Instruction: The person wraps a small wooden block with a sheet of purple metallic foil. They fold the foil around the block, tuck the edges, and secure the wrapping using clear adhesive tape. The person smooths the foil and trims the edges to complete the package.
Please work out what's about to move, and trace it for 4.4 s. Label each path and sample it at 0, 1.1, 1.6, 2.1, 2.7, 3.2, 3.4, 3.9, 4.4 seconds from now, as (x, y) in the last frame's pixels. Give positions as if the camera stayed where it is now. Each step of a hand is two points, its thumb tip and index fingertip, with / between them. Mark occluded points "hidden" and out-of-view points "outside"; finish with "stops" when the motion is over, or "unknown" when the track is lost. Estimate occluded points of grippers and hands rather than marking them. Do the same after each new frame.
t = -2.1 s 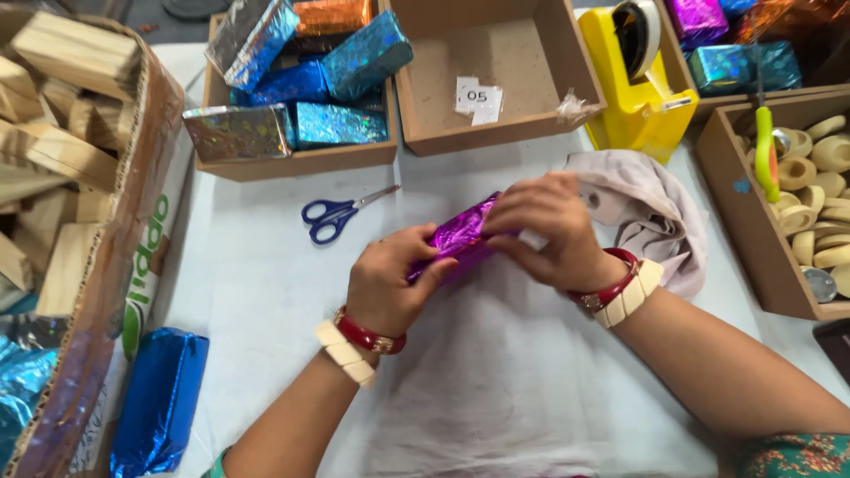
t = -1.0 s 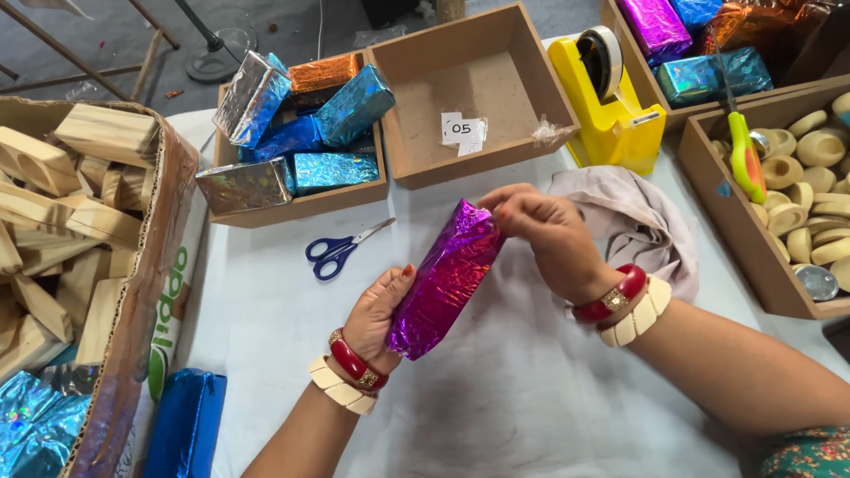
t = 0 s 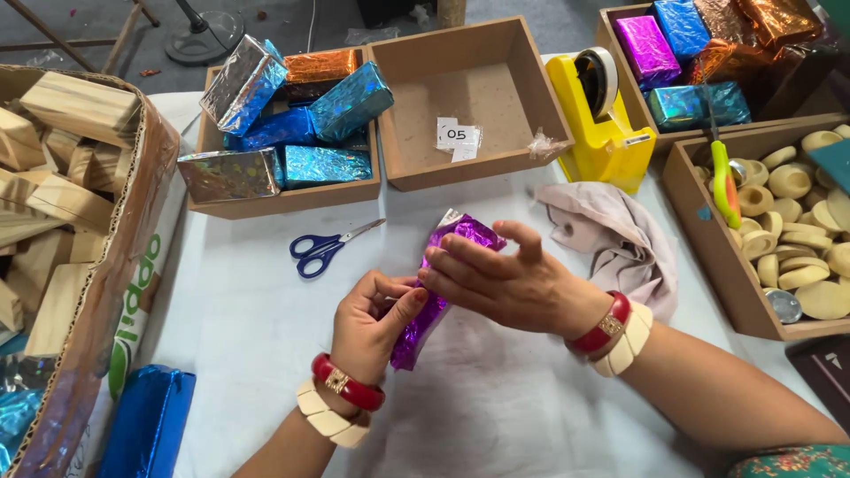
wooden block wrapped in purple foil: (436, 285) (430, 268) (425, 264) (428, 265) (424, 263) (441, 259) (437, 255) (421, 264) (465, 288)
left hand: (417, 293)/(411, 296) (436, 302)/(418, 297) (430, 294)/(416, 287) (432, 301)/(414, 278) (431, 298)/(424, 275) (436, 294)/(433, 289) (436, 287)/(426, 277) (429, 294)/(411, 267) (438, 307)/(444, 281)
right hand: (459, 279)/(425, 269) (636, 112)/(634, 125) (664, 128)/(661, 132) (639, 149)/(638, 166) (466, 256)/(467, 264) (471, 268)/(488, 279) (460, 269)/(497, 280) (466, 272)/(503, 272) (496, 259)/(476, 243)

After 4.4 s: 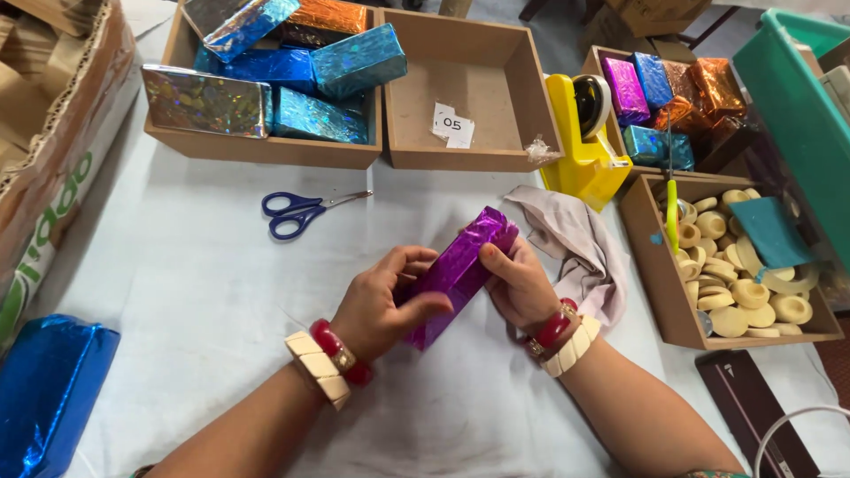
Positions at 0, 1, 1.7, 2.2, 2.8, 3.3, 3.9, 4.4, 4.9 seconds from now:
wooden block wrapped in purple foil: (458, 274) (407, 246) (398, 276) (403, 259) (402, 280) (412, 284) (432, 293) (437, 297) (429, 281)
left hand: (441, 287)/(438, 265) (352, 226)/(351, 221) (360, 228)/(341, 222) (392, 240)/(349, 195) (425, 308)/(408, 236) (439, 328)/(419, 249) (452, 335)/(409, 262) (452, 338)/(422, 261) (443, 324)/(395, 255)
right hand: (493, 250)/(466, 233) (462, 245)/(451, 219) (435, 358)/(432, 352) (419, 268)/(415, 218) (433, 283)/(428, 256) (474, 271)/(475, 244) (467, 294)/(462, 236) (467, 285)/(460, 237) (485, 300)/(472, 258)

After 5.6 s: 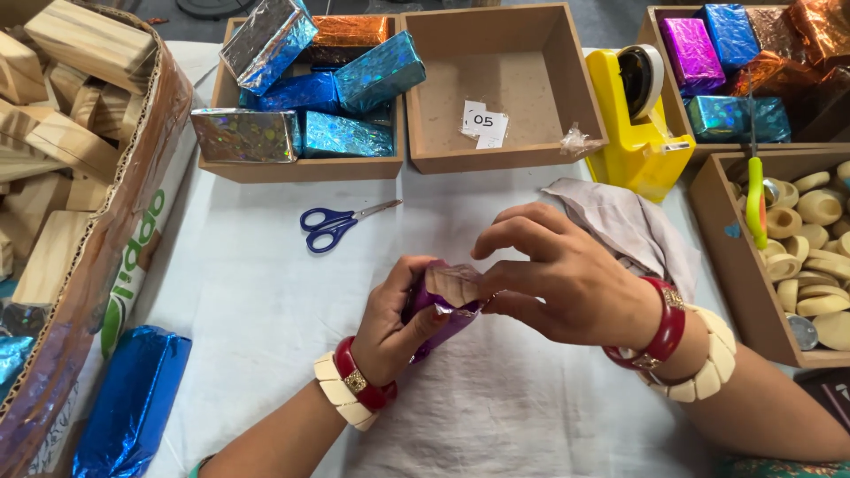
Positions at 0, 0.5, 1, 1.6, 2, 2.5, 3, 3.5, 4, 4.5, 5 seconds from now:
wooden block wrapped in purple foil: (445, 303) (443, 299) (440, 298) (441, 297) (426, 285) (430, 284) (445, 279) (446, 292) (451, 298) (453, 310) (450, 318)
left hand: (444, 309)/(445, 267) (444, 303)/(438, 258) (445, 304)/(436, 257) (453, 328)/(433, 249) (442, 305)/(386, 265) (444, 304)/(405, 269) (463, 301)/(439, 286) (447, 307)/(417, 266) (442, 303)/(445, 290) (455, 348)/(445, 310) (456, 377)/(441, 320)
right hand: (488, 314)/(478, 292) (474, 315)/(474, 284) (479, 287)/(472, 284) (467, 322)/(472, 293) (507, 285)/(516, 273) (463, 307)/(458, 272) (466, 305)/(462, 282) (472, 302)/(480, 222) (478, 296)/(472, 271) (481, 315)/(490, 306) (479, 336)/(472, 319)

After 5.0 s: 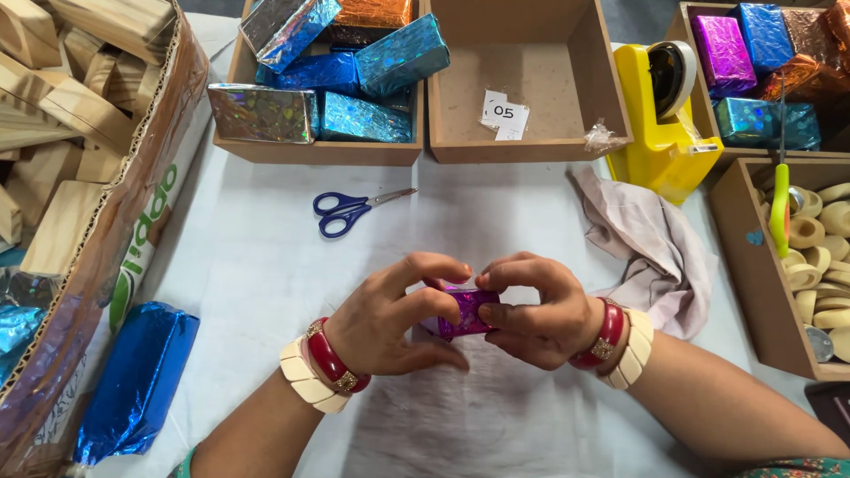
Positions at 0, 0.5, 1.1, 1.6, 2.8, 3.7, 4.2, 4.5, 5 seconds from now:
wooden block wrapped in purple foil: (464, 312) (463, 301) (451, 278) (432, 280) (447, 283) (459, 279) (469, 275) (456, 270) (466, 271)
left hand: (467, 373)/(455, 314) (474, 337)/(475, 312) (463, 314)/(454, 295) (426, 263)/(411, 240) (448, 277)/(426, 252) (480, 314)/(455, 306) (481, 308)/(450, 300) (471, 291)/(440, 278) (478, 307)/(450, 293)
right hand: (491, 332)/(485, 314) (510, 311)/(513, 302) (725, 99)/(722, 91) (721, 120)/(733, 127) (717, 153)/(716, 164) (491, 300)/(491, 292) (516, 294)/(507, 287) (505, 343)/(502, 333) (497, 292)/(489, 279)

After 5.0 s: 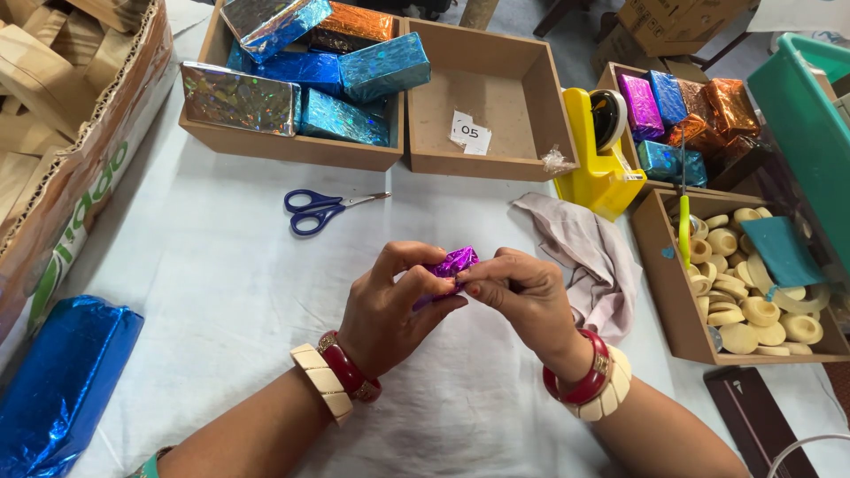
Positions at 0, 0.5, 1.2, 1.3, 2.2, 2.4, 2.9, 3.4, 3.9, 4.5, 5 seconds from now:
wooden block wrapped in purple foil: (449, 270) (451, 275) (449, 276) (452, 278) (465, 251) (458, 260) (423, 239) (432, 260) (422, 254) (415, 260) (387, 264)
left hand: (463, 302)/(440, 288) (467, 302)/(445, 292) (465, 304)/(447, 292) (466, 305)/(447, 286) (440, 294)/(412, 219) (445, 298)/(429, 240) (411, 277)/(385, 237) (430, 299)/(399, 255) (421, 288)/(387, 254) (410, 289)/(378, 250) (376, 266)/(356, 230)
right hand: (471, 292)/(465, 280) (468, 289)/(469, 269) (475, 307)/(469, 267) (467, 319)/(462, 268) (475, 275)/(507, 209) (477, 284)/(512, 217) (450, 255)/(445, 235) (430, 288)/(449, 250) (442, 281)/(442, 245) (435, 262)/(441, 243) (444, 240)/(443, 209)

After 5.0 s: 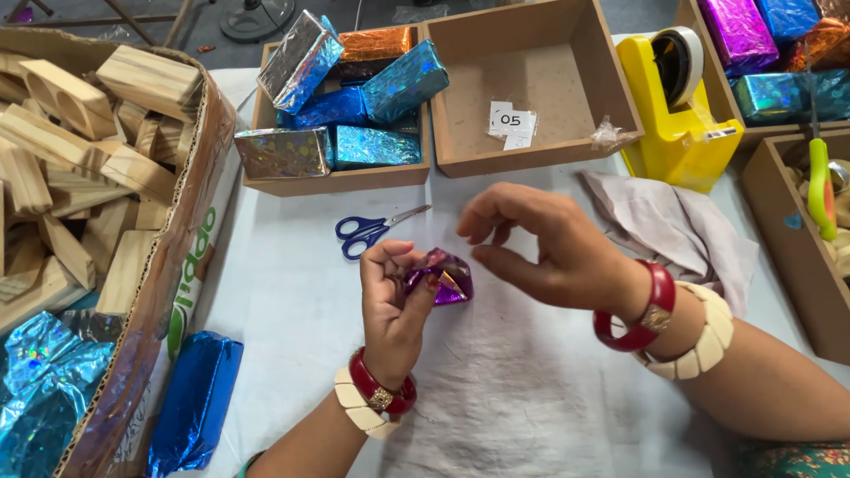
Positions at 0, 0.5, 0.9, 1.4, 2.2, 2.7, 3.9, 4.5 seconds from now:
wooden block wrapped in purple foil: (442, 278) (430, 271) (426, 266) (441, 262) (447, 261) (445, 265) (449, 269) (456, 282)
left hand: (431, 281)/(410, 248) (437, 275)/(414, 249) (408, 272)/(387, 251) (446, 281)/(416, 261) (455, 282)/(434, 261) (454, 279)/(428, 260) (469, 291)/(453, 272) (473, 298)/(449, 266)
right hand: (479, 256)/(471, 226) (451, 301)/(463, 275) (454, 290)/(440, 268) (460, 282)/(457, 266) (492, 276)/(458, 266) (481, 278)/(452, 261) (466, 258)/(459, 244) (497, 277)/(466, 273)

